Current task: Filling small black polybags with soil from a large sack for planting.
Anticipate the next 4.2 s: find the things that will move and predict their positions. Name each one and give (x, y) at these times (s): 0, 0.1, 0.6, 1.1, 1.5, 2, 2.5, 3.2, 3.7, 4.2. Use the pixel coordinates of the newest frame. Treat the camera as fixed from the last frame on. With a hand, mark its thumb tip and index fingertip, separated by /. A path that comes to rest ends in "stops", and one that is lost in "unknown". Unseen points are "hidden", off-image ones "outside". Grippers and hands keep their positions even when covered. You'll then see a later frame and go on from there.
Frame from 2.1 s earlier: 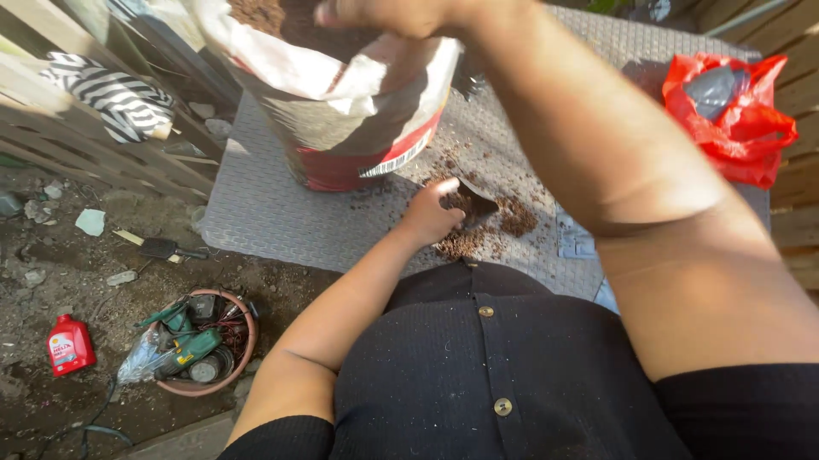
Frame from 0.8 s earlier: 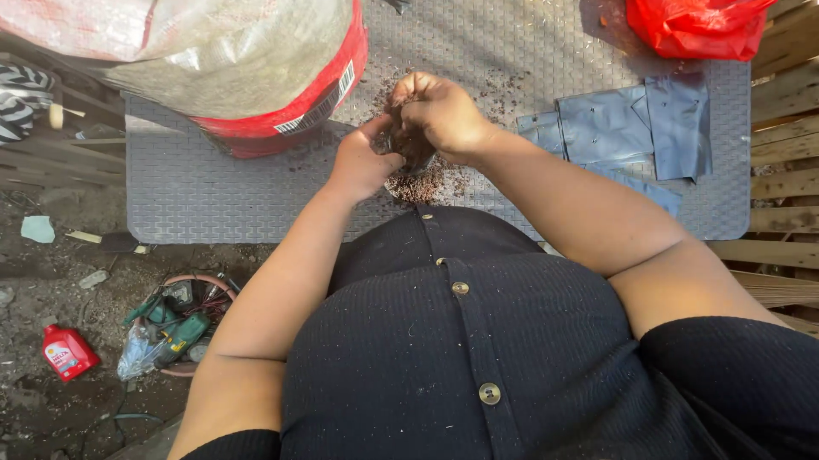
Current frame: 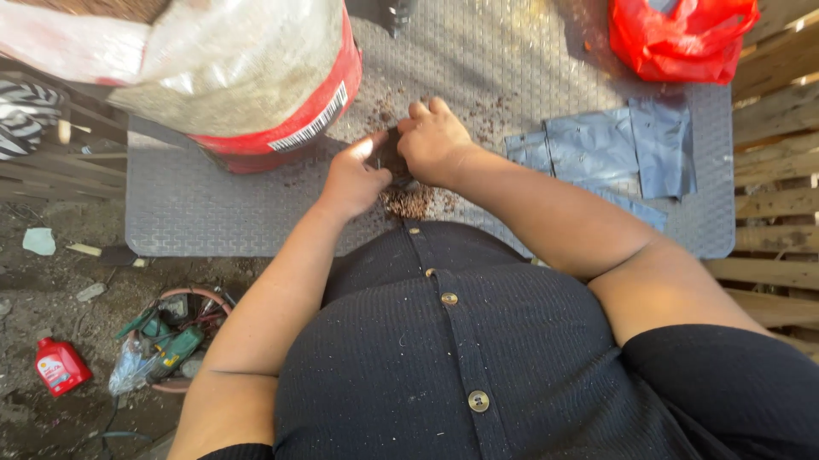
small black polybag: (390, 156) (388, 157) (407, 151) (396, 149) (391, 152) (386, 147) (389, 150) (385, 148) (398, 148) (403, 149)
left hand: (389, 175)/(384, 131) (389, 172)/(385, 130) (392, 170)/(382, 123) (380, 168)/(374, 122) (377, 174)/(370, 128) (376, 165)/(366, 122) (376, 164)/(371, 120) (375, 165)/(374, 123) (374, 150)/(357, 160) (379, 147)/(359, 161)
right hand: (410, 165)/(406, 159) (406, 145)/(401, 137) outside outside outside outside outside (399, 138)/(400, 110) (416, 140)/(430, 152) (427, 139)/(441, 152)

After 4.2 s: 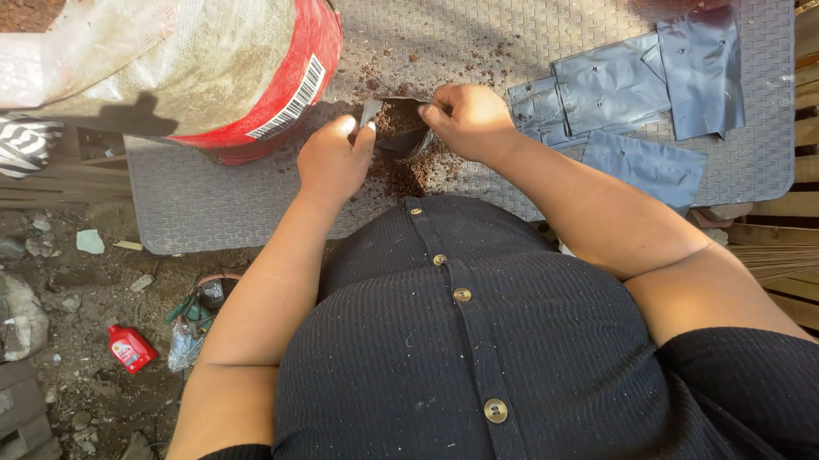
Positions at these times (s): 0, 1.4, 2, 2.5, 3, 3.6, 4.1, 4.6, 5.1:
small black polybag: (398, 126) (402, 88) (395, 94) (408, 93) (400, 106) (395, 117) (405, 120) (400, 122) (404, 115)
left hand: (373, 128)/(354, 145) (315, 137)/(314, 141) (375, 102)/(352, 99) (383, 97)/(378, 107) (371, 102)/(374, 98) (384, 128)/(369, 88) (368, 130)/(387, 120) (366, 131)/(378, 106) (379, 134)/(383, 98)
right hand: (422, 112)/(440, 125) (402, 148)/(389, 112) (403, 147)/(391, 109) (405, 163)/(388, 112) (412, 158)/(388, 107) (412, 133)/(392, 103) outside outside outside

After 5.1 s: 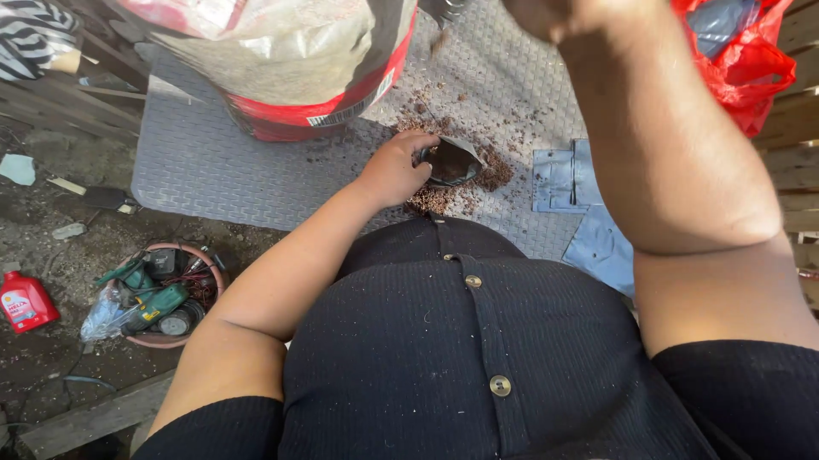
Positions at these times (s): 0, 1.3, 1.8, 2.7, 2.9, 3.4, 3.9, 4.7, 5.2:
small black polybag: (450, 162) (446, 166) (441, 161) (446, 180) (448, 179) (450, 182) (451, 180) (436, 176) (434, 181)
left hand: (425, 172)/(435, 144) (419, 168)/(433, 139) (416, 172)/(433, 160) (421, 182)/(435, 151) (426, 187)/(438, 155) (426, 190)/(446, 157) (427, 192)/(439, 152) (411, 178)/(415, 143) (414, 180)/(415, 153)
right hand: (469, 45)/(456, 23) (466, 165)/(479, 179) (462, 166)/(477, 180) (451, 116)/(463, 110) outside outside (495, 72)/(489, 46) (456, 171)/(461, 183) (465, 183)/(470, 187)

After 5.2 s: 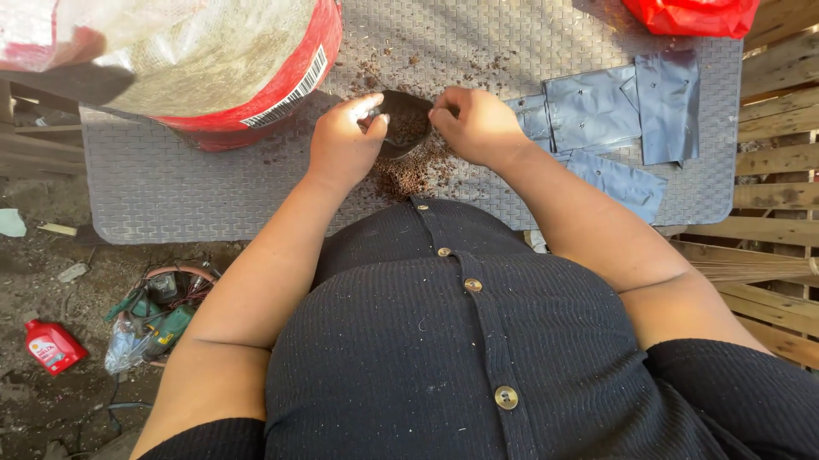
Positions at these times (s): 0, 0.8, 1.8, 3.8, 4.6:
left hand: (382, 125)/(379, 96) (374, 120)/(369, 99) (379, 127)/(382, 99) (377, 127)/(374, 77) (366, 135)/(375, 93)
right hand: (433, 118)/(441, 123) outside unknown

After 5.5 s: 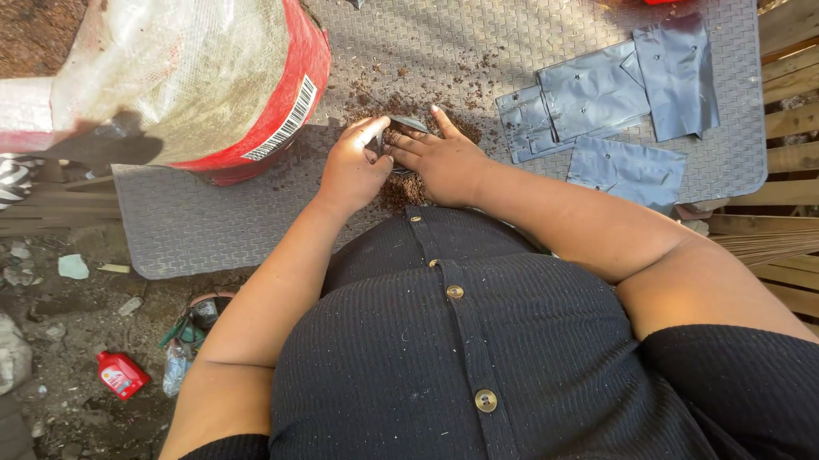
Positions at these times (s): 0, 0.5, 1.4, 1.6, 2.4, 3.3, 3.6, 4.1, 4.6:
small black polybag: (401, 141) (401, 147) (413, 149) (411, 150) outside outside outside stops
small grey-black polybag: (677, 78) (677, 78) (677, 78) (677, 78) (677, 78) (677, 78) (677, 78) (707, 90) (617, 57)
left hand: (387, 160)/(386, 118) (387, 165)/(384, 122) (382, 144)/(369, 158) (385, 144)/(379, 159) (298, 258)/(301, 260) (300, 253)/(303, 254) (292, 246)/(294, 246) (324, 195)/(324, 195) (387, 163)/(385, 157)
right hand: (425, 184)/(390, 148) (435, 158)/(418, 144) (425, 189)/(422, 111) (414, 198)/(408, 121) outside (384, 3)/outside (426, 31)/outside (661, 132)/(698, 118) (614, 72)/(597, 84)

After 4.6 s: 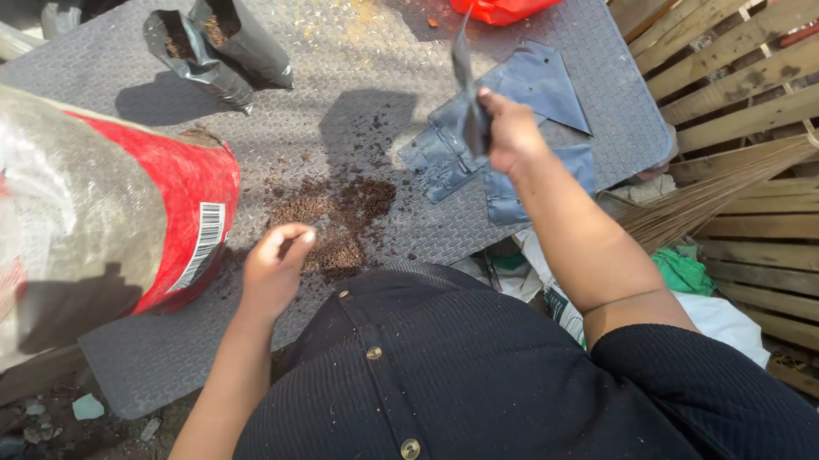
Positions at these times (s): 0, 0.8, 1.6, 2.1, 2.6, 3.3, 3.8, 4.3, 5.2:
small grey-black polybag: (470, 89) (276, 215) (235, 238) (246, 270) (252, 302) (248, 303) (230, 293) (238, 265) (261, 246)
left hand: (311, 238)/(309, 232) (258, 230)/(270, 240) (247, 257)/(225, 259) (261, 285)/(264, 277) (262, 301)/(258, 284) (264, 302)/(260, 284) (259, 296)/(248, 274) (254, 267)/(247, 247) (285, 249)/(262, 217)
right hand: (482, 93)/(474, 105) (323, 204)/(318, 202) (302, 229)/(298, 207) (270, 221)/(263, 206) outside outside (0, 250)/outside (26, 167)/(13, 156) (277, 219)/(284, 202)

